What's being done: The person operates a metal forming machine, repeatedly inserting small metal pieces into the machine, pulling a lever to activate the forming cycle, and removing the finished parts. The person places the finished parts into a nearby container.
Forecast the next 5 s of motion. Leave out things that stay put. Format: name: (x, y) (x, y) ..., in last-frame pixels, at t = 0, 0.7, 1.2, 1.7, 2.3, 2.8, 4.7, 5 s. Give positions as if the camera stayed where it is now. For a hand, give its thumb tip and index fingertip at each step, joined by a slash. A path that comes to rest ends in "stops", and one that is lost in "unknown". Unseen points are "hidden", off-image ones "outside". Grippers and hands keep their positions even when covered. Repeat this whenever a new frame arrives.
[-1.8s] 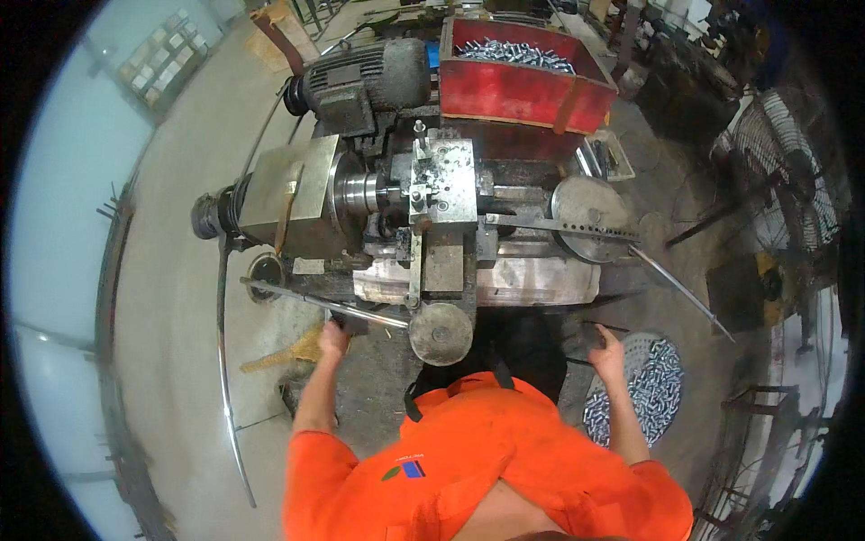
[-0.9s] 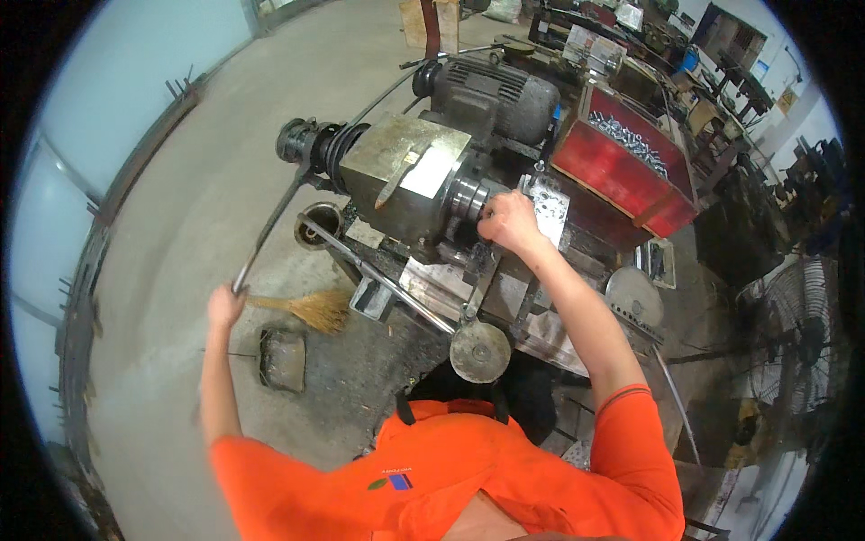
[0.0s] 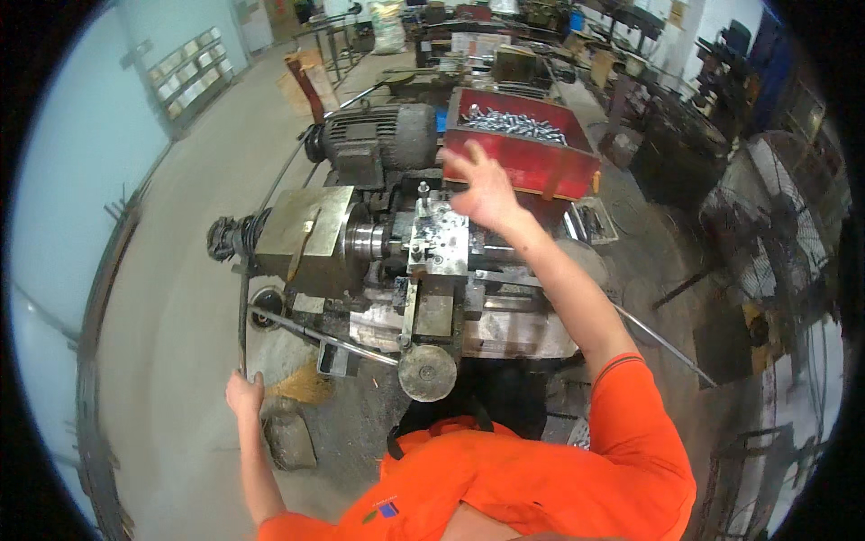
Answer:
long steel clamping lever: (242, 331) (320, 319) (320, 319) (320, 319) (320, 319) (236, 370) (224, 351) (224, 351)
steel feed lever with large disc: (662, 341) (662, 341) (662, 341) (662, 341) (662, 341) hidden (598, 387) (592, 387)
small metal piece: hidden (632, 413) (606, 420) (624, 368) (408, 240) (402, 229) (399, 243) (399, 243)
left hand: (257, 376)/(241, 377) (346, 313)/(339, 314) (344, 314)/(335, 310) (359, 318)/(355, 318) (247, 393)/(240, 390) (263, 403)/(251, 404) (287, 311)/(288, 312) (287, 312)/(290, 319)
right hand: (460, 201)/(447, 158) (624, 420)/(627, 415) (607, 426)/(610, 424) (632, 375)/(624, 373) (413, 252)/(413, 244) (397, 245)/(402, 234) (595, 436)/(598, 427) (581, 442)/(582, 432)

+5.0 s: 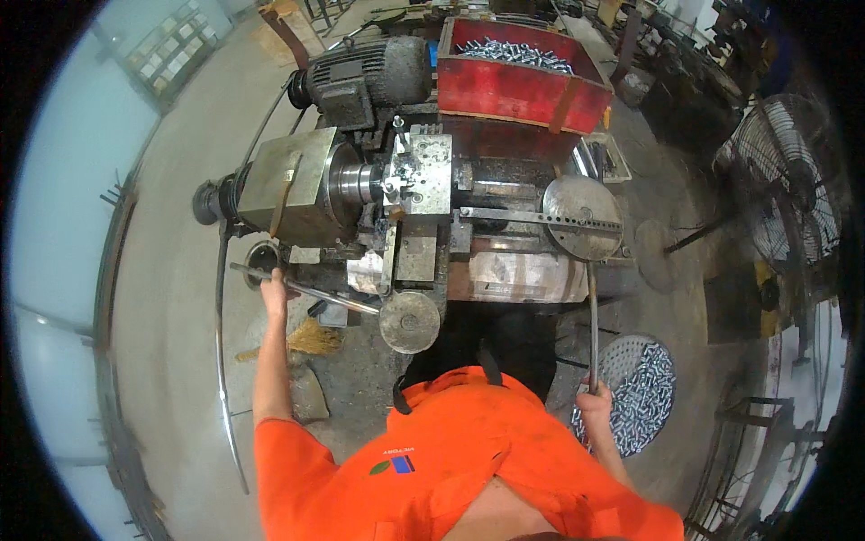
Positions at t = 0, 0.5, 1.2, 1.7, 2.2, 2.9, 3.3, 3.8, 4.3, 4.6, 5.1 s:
long steel clamping lever: (219, 322) (219, 322) (219, 322) (219, 322) (235, 304) (233, 284) (233, 284) (233, 284) (233, 284) (227, 321) (233, 316)
steel feed lever with large disc: (593, 338) (669, 289) (675, 290) (675, 290) (675, 290) (675, 290) (675, 290) (675, 290) (675, 290) (675, 290) hidden
small metal piece: hidden hidden hidden hidden hidden hidden (634, 383) (613, 374) (518, 245) (390, 178) (389, 173)
left hand: (276, 268)/(280, 275) (283, 267)/(290, 280) (339, 309)/(329, 315) (293, 307)/(285, 302) (249, 340)/(239, 347) (322, 278)/(319, 265) (322, 265)/(320, 261) (320, 266)/(317, 258) (270, 276)/(267, 267) (230, 349)/(222, 341) (249, 359)/(238, 360)
right hand: (581, 397)/(584, 386) (675, 306)/(692, 294) (572, 346)/(575, 330) (486, 215)/(477, 192) (378, 201)/(380, 190) (542, 232)/(535, 204) (630, 383)/(633, 384) (614, 373)/(615, 373) (528, 275)/(511, 260) (393, 197)/(389, 188) (379, 188)/(384, 184)

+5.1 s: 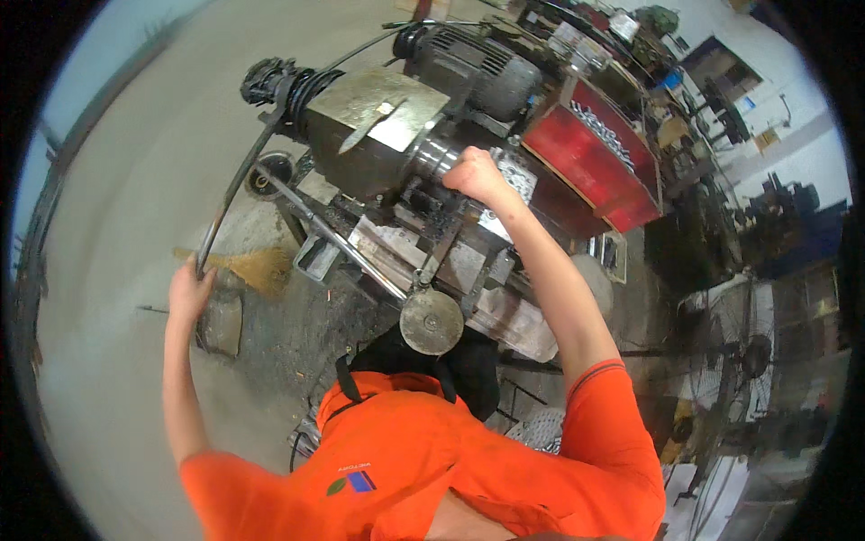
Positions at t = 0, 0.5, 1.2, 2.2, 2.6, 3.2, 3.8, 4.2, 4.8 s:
long steel clamping lever: (220, 216) (190, 186) (194, 200) (194, 200) (194, 200) (194, 200) (194, 200) (205, 194) (212, 207)
steel feed lever with large disc: hidden hidden (625, 376) (557, 401) (595, 398) (627, 385) stops
small metal piece: (453, 168) (463, 176) (442, 175) (442, 175) (442, 175) (442, 175) (442, 175) (458, 175) (431, 169)
left hand: (211, 273)/(197, 266) (155, 230)/(155, 223) (293, 255)/(292, 244) (292, 191)/(291, 195) (293, 192)/(288, 207) (308, 254)/(291, 248) (301, 268)/(289, 255) (202, 208)/(195, 197) (208, 256)/(191, 265)
right hand: (452, 179)/(459, 179) (463, 184)/(468, 180) (611, 384)/(622, 369) (522, 443)/(526, 436) (587, 426)/(598, 423) (535, 411)/(549, 397) (573, 349)/(579, 332) (463, 191)/(463, 182) (444, 189)/(449, 181)

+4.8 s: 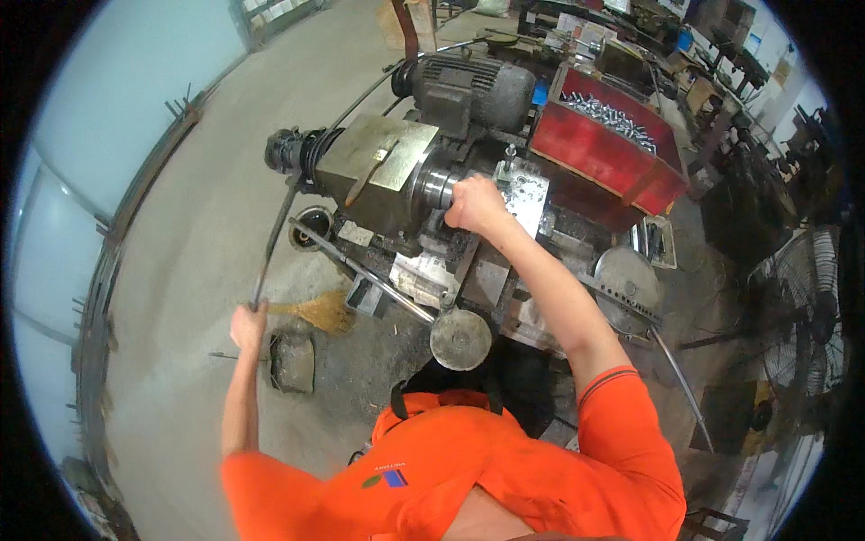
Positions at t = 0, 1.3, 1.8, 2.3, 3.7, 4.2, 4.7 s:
long steel clamping lever: (266, 260) (304, 224) (304, 224) (304, 224) (276, 282) (242, 248) (257, 255)
small metal piece: hidden (603, 461) (599, 447) (610, 434) (479, 187) (478, 193) (469, 199)
left hand: (268, 301)/(253, 310) (398, 253)/(386, 260) (397, 252)/(386, 256) (395, 257)/(383, 256) (279, 327)/(267, 321) (221, 289)/(217, 282) (350, 299)/(349, 287)
right hand: (462, 212)/(467, 204) (599, 467)/(601, 467) (592, 453)/(598, 451) (607, 441)/(608, 441) (469, 203)/(475, 200) (476, 204)/(476, 197) (640, 329)/(642, 313)

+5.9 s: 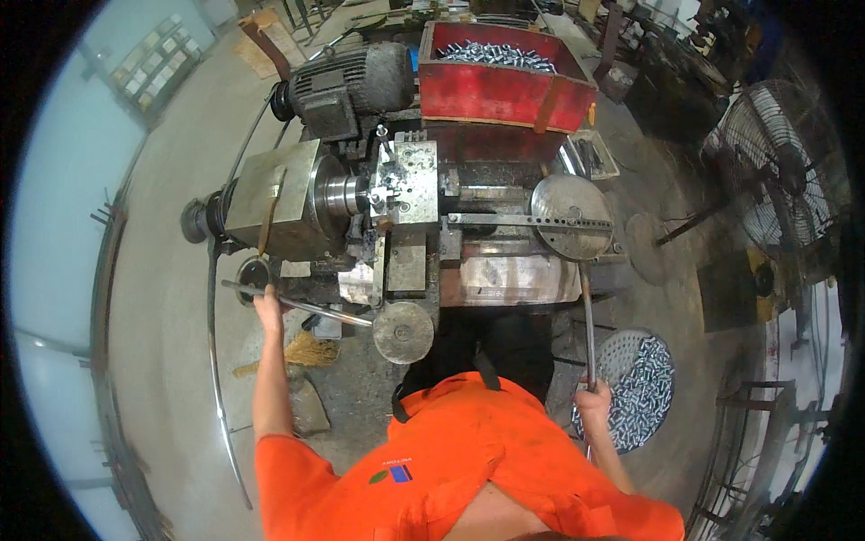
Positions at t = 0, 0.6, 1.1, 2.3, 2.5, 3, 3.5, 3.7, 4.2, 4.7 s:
long steel clamping lever: (212, 338) (212, 338) (212, 338) (217, 330) (227, 324) (224, 302) (236, 288) stops
steel feed lever with large disc: (589, 338) (661, 287) stops
small metal piece: hidden hidden hidden hidden hidden hidden hidden hidden (616, 373) (599, 378)
left hand: (270, 283)/(273, 284) (276, 281)/(279, 285) (321, 320)/(307, 321) (224, 365)/(228, 379) (250, 366)/(242, 377) (258, 330)/(239, 319) (340, 279)/(336, 282) (335, 276)/(332, 280) stops
right hand: (581, 395)/(584, 382) (672, 309)/(687, 293) (580, 353)/(587, 334) (363, 214)/(367, 203) (371, 210)/(376, 198) (493, 195)/(481, 163) (629, 373)/(632, 372) (612, 385)/(616, 385) (601, 385)/(606, 383) (595, 384)/(601, 383)

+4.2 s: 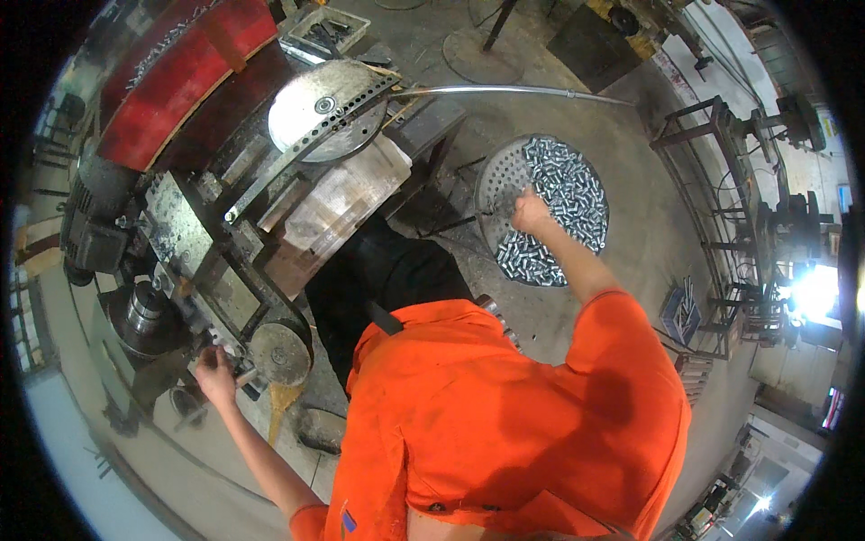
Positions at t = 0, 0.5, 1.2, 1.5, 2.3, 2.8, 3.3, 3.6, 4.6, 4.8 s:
long steel clamping lever: (173, 441) (173, 441) (173, 441) (173, 441) (173, 441) (228, 464) (197, 469) (211, 473) stops
steel feed lever with large disc: (511, 89) (511, 89) (511, 89) (511, 89) (511, 89) (511, 89) (511, 89) (511, 89) (466, 185) (458, 194)
small metal piece: (524, 193) (511, 210) (278, 282) (273, 297) (166, 258) (172, 250) (169, 263) stops
left hand: (218, 347)/(220, 351) (217, 347)/(217, 349) (257, 301)/(262, 298) (271, 309)/(276, 312) (206, 475)/(200, 469) (273, 481)/(268, 484) (233, 504)/(226, 503) (267, 379)/(248, 380) (198, 399)/(203, 395) (197, 398)/(201, 393)
right hand: (518, 215)/(523, 208) (513, 218)/(518, 212) (320, 314)/(301, 301) (305, 329)/(295, 321) (176, 278)/(169, 275) (179, 275)/(175, 267) (178, 281)/(163, 282) (259, 199)/(231, 188) (505, 236)/(503, 222) (495, 251)/(489, 236)

